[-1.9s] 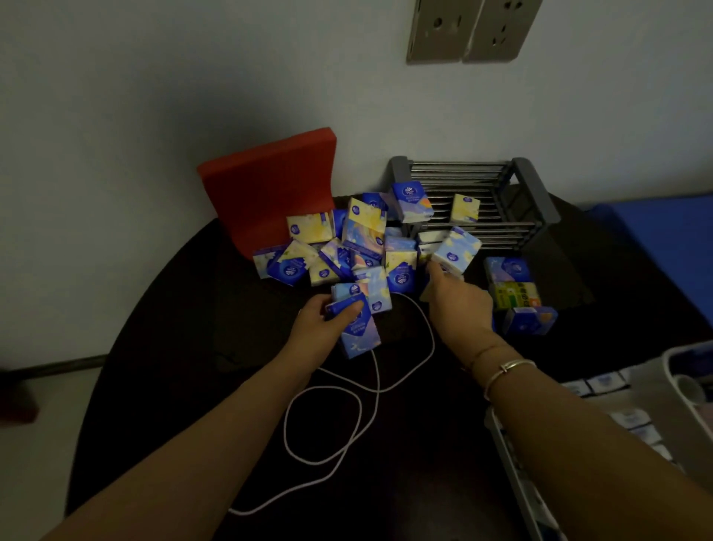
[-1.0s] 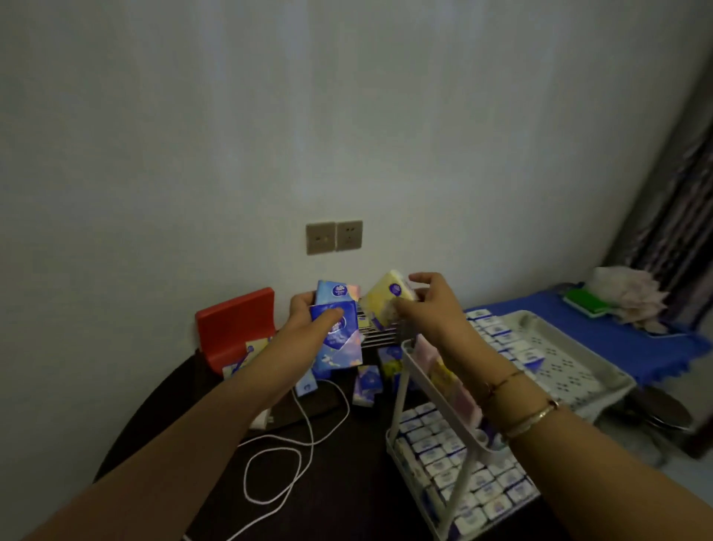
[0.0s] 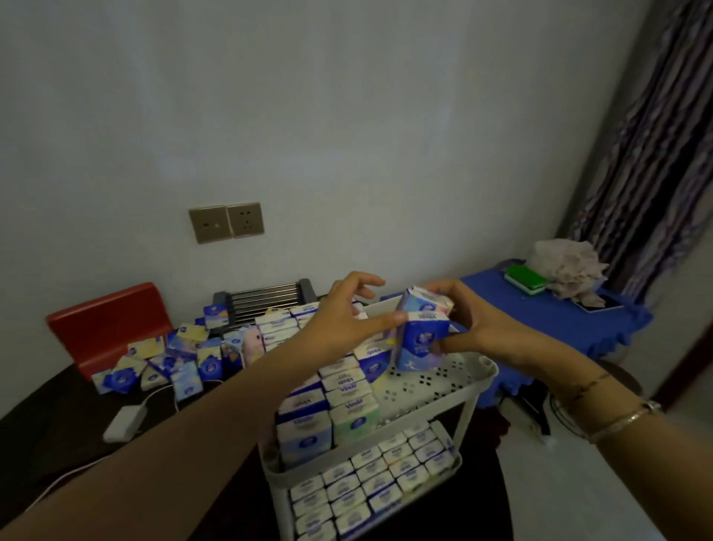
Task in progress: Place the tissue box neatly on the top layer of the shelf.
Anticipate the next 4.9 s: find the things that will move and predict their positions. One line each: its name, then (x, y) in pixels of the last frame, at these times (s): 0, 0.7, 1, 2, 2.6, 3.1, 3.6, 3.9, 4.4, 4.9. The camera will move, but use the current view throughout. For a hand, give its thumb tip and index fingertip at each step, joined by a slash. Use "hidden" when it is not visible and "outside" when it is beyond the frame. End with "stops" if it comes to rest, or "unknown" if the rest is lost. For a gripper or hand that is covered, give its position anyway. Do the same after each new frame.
blue tissue packs held together: (421, 334) (393, 378) (393, 390) (383, 384) (383, 384) (383, 384) (383, 384) (383, 384) (383, 384) hidden
yellow tissue pack: (431, 299) (389, 347) hidden hidden hidden hidden hidden hidden hidden hidden
light blue tissue pack: (186, 382) (186, 382) (186, 382) (186, 382) (186, 382) (186, 382) (191, 382) (174, 362) (150, 350) (310, 414)
blue and white tissue pack: (232, 337) (232, 337) (232, 337) (232, 337) (232, 337) (232, 337) (231, 338) (205, 332) (182, 334) (384, 385)
left hand: (402, 311)/(388, 283) (349, 346)/(355, 319) (367, 359)/(357, 319) (279, 311)/(279, 285) (62, 408)/(76, 391) (152, 378)/(155, 359) (187, 391)/(185, 365) (174, 367)/(171, 352) (163, 359)/(144, 334) (319, 426)/(320, 361)
right hand: (429, 349)/(422, 298) (397, 399)/(373, 335) (389, 409)/(362, 325) (376, 347)/(368, 319) (122, 395)/(135, 376) (221, 360)/(232, 334) (237, 349)/(240, 328) (210, 344)/(211, 329) (199, 347)/(194, 330) (398, 382)/(397, 380)

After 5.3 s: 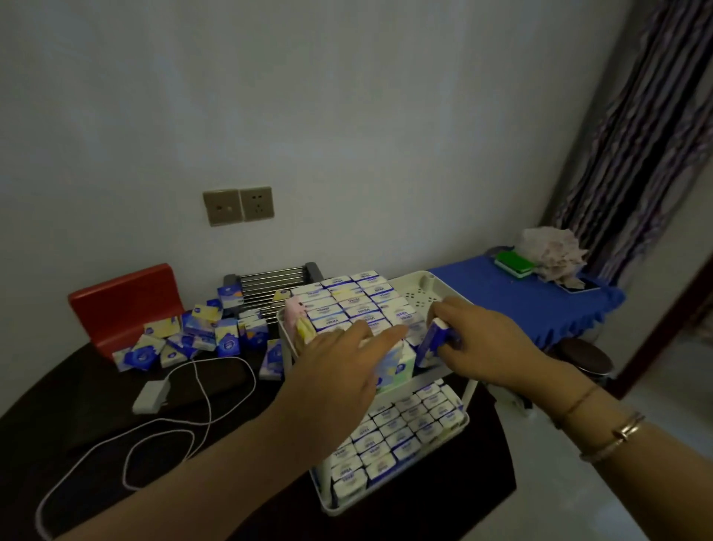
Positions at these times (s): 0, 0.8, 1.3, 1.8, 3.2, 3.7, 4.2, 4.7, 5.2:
stack of blue and yellow tissue packs: hidden hidden hidden hidden hidden (136, 339) (119, 350) (93, 348) (87, 279)
left hand: (378, 363)/(406, 317) (341, 441)/(379, 348) (378, 400)/(369, 360) (218, 343)/(227, 304) (149, 354)/(144, 337) (132, 327)/(145, 333) (119, 333)/(137, 343) (89, 326)/(109, 331) (95, 254)/(143, 260)
right hand: (437, 341)/(431, 329) (437, 369)/(423, 325) (427, 370)/(407, 310) (287, 321)/(260, 267) (182, 335)/(187, 318) (155, 312)/(148, 318) (166, 337)/(178, 326) (119, 326)/(136, 312) (67, 301)/(95, 252)

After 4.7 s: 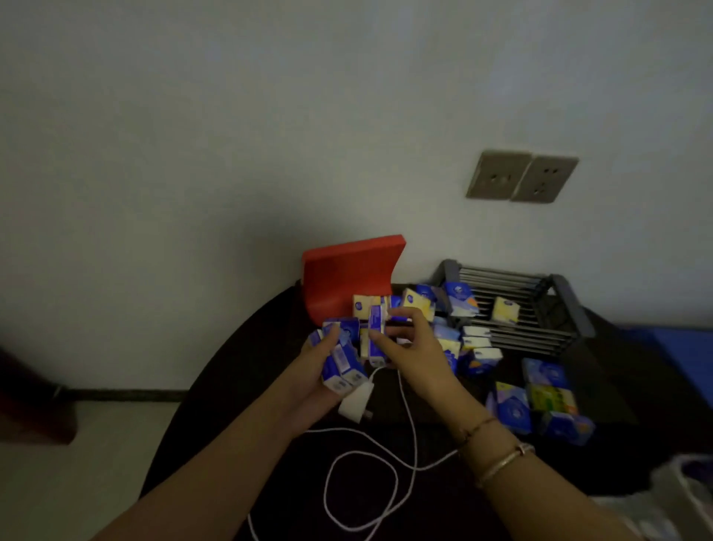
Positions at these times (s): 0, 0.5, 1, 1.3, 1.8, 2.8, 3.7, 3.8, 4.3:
stack of blue and yellow tissue packs: (341, 357) (582, 464) outside outside outside outside stops
stack of blue and white tissue packs: hidden hidden hidden hidden hidden hidden (319, 355) (319, 355) (342, 327)
left hand: (342, 326)/(350, 327) (551, 364)/(627, 395) outside outside outside outside (309, 432)/(312, 395) (292, 416)/(295, 384) (329, 347)/(337, 306)
right hand: (369, 334)/(385, 315) outside/(623, 408) outside outside outside outside (437, 435)/(442, 396) (416, 415)/(421, 383) (383, 350)/(388, 329)

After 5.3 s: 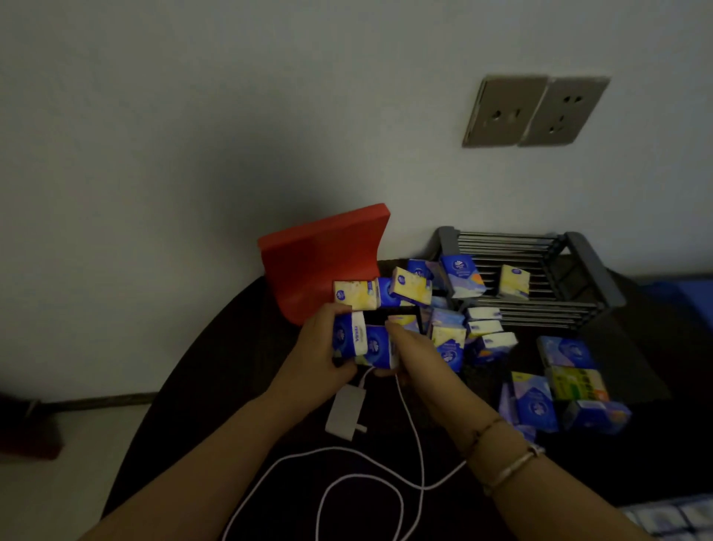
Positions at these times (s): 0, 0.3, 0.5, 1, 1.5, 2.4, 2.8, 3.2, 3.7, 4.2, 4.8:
stack of blue and white tissue packs: (359, 338) (363, 359) (347, 354) (337, 357) (371, 364) hidden hidden hidden outside outside outside
left hand: (358, 364)/(357, 312) (374, 388)/(376, 335) (362, 379)/(358, 339) (354, 384)/(345, 337) (383, 414)/(361, 329) unknown
right hand: (381, 323)/(371, 338) (384, 319)/(366, 337) (391, 337)/(401, 326) (388, 365)/(396, 342) (421, 359)/(395, 364) unknown

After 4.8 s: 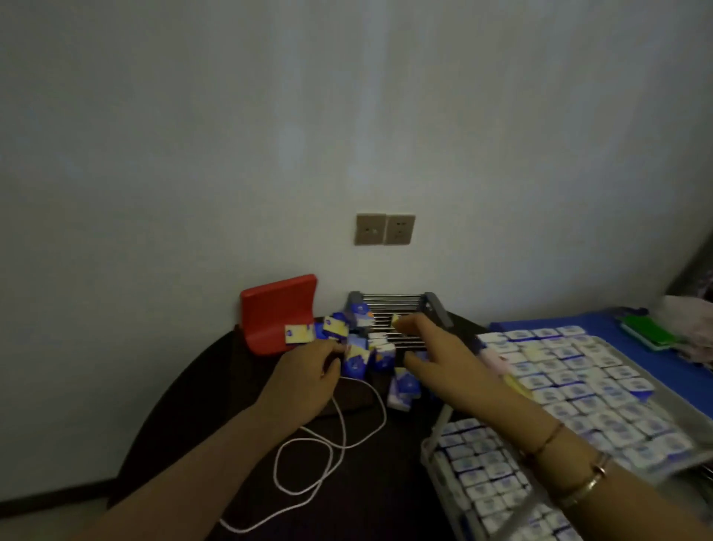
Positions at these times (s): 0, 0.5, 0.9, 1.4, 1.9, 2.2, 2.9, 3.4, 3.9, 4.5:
pair of yellow tissue packs: (300, 332) (300, 332) (304, 332) (301, 339) (312, 334) (312, 338) (353, 317) (525, 319) outside (688, 415)
blue and orange tissue pack: (363, 315) (363, 315) (363, 315) (363, 315) (363, 315) (360, 310) (385, 293) (556, 305) outside (693, 389)
left hand: (334, 359)/(342, 344) (269, 368)/(269, 352) (299, 346)/(297, 320) (301, 347)/(299, 330) (318, 332)/(312, 316) (316, 339)/(311, 322) (353, 321)/(348, 294) (560, 325)/(536, 289) outside/(710, 329) (610, 376)/(592, 343)
right hand: (398, 352)/(386, 324) (345, 348)/(341, 337) (333, 337)/(333, 312) (313, 331)/(311, 313) (322, 344)/(311, 317) (353, 317)/(364, 299) (392, 292)/(373, 284) (575, 299)/(566, 283) (702, 375)/outside (696, 442)/(671, 384)

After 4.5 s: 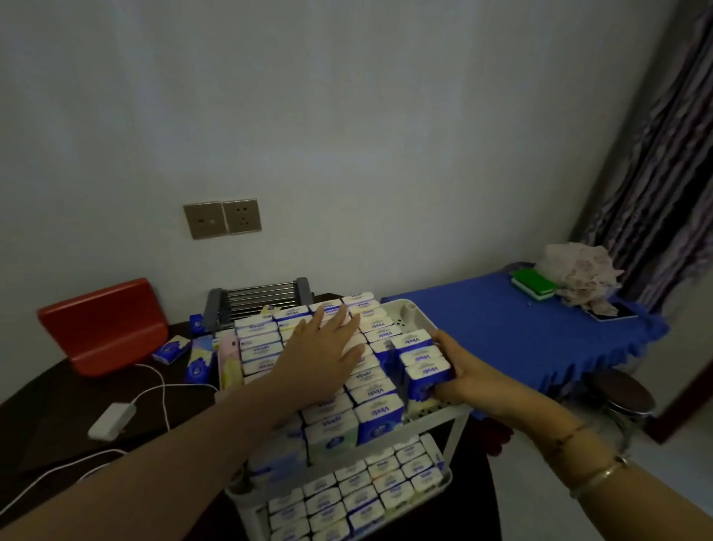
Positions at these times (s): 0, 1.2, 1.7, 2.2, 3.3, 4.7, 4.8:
blue and orange tissue pack: (412, 342) (393, 355) hidden hidden hidden hidden hidden
blue and cream tissue pack: (172, 349) (172, 349) (172, 349) (172, 349) (172, 349) (140, 332) (121, 329)
blue and cream tissue pack: (199, 366) (199, 366) (199, 366) (199, 366) (199, 366) (180, 345) (178, 339)
left hand: (360, 342)/(358, 308) (359, 356)/(382, 330) (263, 365)/(296, 340) (322, 375)/(348, 351) (32, 382)/(55, 364) (130, 351)/(127, 322) (107, 346)/(109, 310)
right hand: (423, 398)/(412, 340) (415, 398)/(427, 371) (433, 392)/(430, 396) (451, 375)/(443, 357) (119, 340)/(127, 333) (175, 332)/(189, 328) (173, 325)/(187, 324)

